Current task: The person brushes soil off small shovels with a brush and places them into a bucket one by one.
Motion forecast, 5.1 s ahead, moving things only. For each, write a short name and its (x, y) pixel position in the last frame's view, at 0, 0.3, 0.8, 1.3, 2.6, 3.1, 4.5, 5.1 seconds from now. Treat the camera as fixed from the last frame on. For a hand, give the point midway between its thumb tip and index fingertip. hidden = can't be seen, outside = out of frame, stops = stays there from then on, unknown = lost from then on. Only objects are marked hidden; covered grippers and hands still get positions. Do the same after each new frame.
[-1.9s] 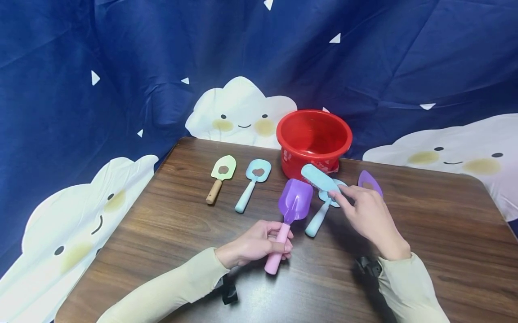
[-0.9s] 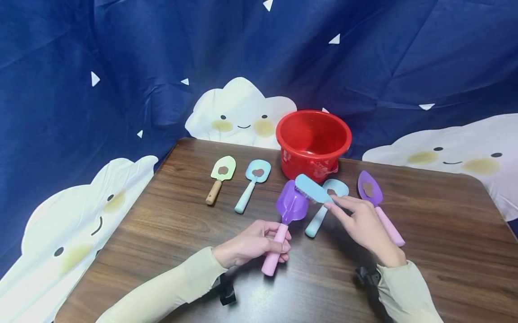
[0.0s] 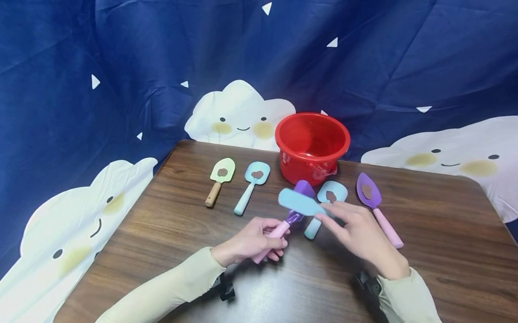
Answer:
purple square shovel with pink handle: (290, 221) (291, 222) (292, 225) (286, 204) (296, 142) (294, 145) (326, 148) (326, 148)
light blue brush: (311, 207) (306, 212) (331, 194) (343, 207) (353, 206) (359, 204) (373, 202) (373, 204)
left hand: (295, 241) (296, 241) (296, 244) (291, 223) (292, 150) (289, 142) (324, 225) (328, 225)
right hand: (323, 211) (318, 217) (343, 201) (353, 213) (366, 212) (373, 211) (387, 210) (386, 212)

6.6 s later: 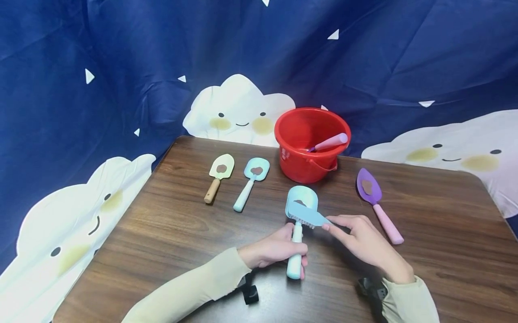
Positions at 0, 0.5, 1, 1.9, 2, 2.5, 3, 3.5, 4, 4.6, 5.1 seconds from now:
light blue shovel: (299, 227) (295, 228) (296, 230) (290, 230) (290, 230) (289, 230) (288, 232) (288, 234) (287, 234) (290, 237) (287, 234)
light blue brush: (314, 218) (312, 217) (320, 206) (311, 212) (312, 209) (315, 206) (309, 215) (325, 193) (304, 225) (314, 208) (310, 210)
left hand: (311, 246) (307, 247) (306, 254) (300, 250) (301, 252) (300, 252) (298, 253) (297, 257) (298, 255) (300, 259) (298, 255)
right hand: (328, 224) (326, 222) (333, 213) (326, 220) (328, 216) (329, 212) (323, 223) (336, 202) (317, 231) (328, 213) (324, 216)

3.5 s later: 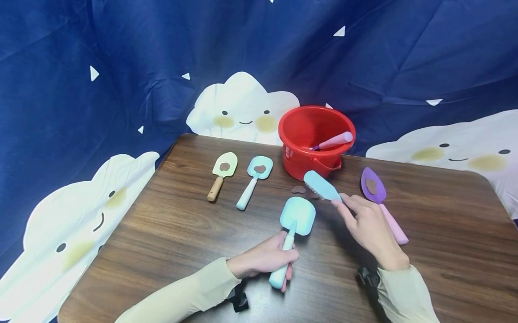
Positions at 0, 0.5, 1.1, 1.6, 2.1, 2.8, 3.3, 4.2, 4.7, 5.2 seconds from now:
light blue brush: (329, 192) (307, 224) (318, 207) (314, 209) (311, 216) (311, 211) (307, 220) (307, 219) (311, 210) (319, 195)
right hand: (340, 202) (320, 230) (332, 212) (328, 216) (326, 222) (327, 218) (321, 226) (322, 223) (325, 216) (332, 204)

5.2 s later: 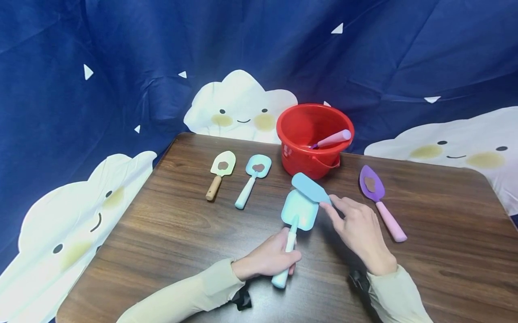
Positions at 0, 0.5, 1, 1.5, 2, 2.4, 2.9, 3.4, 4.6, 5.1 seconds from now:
light blue brush: (317, 194) (304, 216) (314, 203) (315, 196) (306, 214) (316, 197) (305, 212) (307, 217) (332, 193) (343, 191)
left hand: (302, 252) (300, 243) (301, 250) (302, 249) (301, 246) (301, 251) (299, 245) (300, 243) (303, 243) (297, 236)
right hand: (330, 202) (319, 222) (328, 210) (328, 206) (321, 220) (329, 204) (320, 218) (322, 223) (346, 201) (355, 199)

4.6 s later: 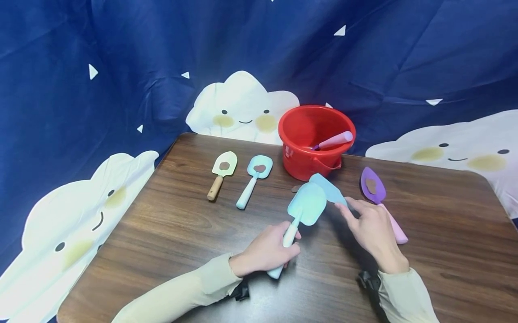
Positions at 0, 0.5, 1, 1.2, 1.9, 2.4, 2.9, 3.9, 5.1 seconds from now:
light blue brush: (333, 195) (344, 192) (336, 195) (321, 206) (306, 215) (332, 191) (302, 219) (337, 192) (331, 197)
right hand: (347, 202) (356, 200) (350, 204) (335, 213) (322, 221) (344, 199) (317, 224) (348, 201) (343, 206)

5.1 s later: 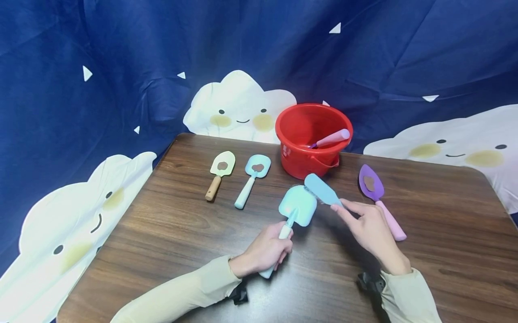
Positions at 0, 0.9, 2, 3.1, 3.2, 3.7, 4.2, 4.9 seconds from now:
light blue brush: (329, 196) (300, 215) (306, 218) (313, 195) (302, 205) (302, 206) (324, 189) (311, 218)
right hand: (341, 204) (314, 222) (322, 226) (327, 204) (318, 212) (317, 213) (336, 199) (327, 223)

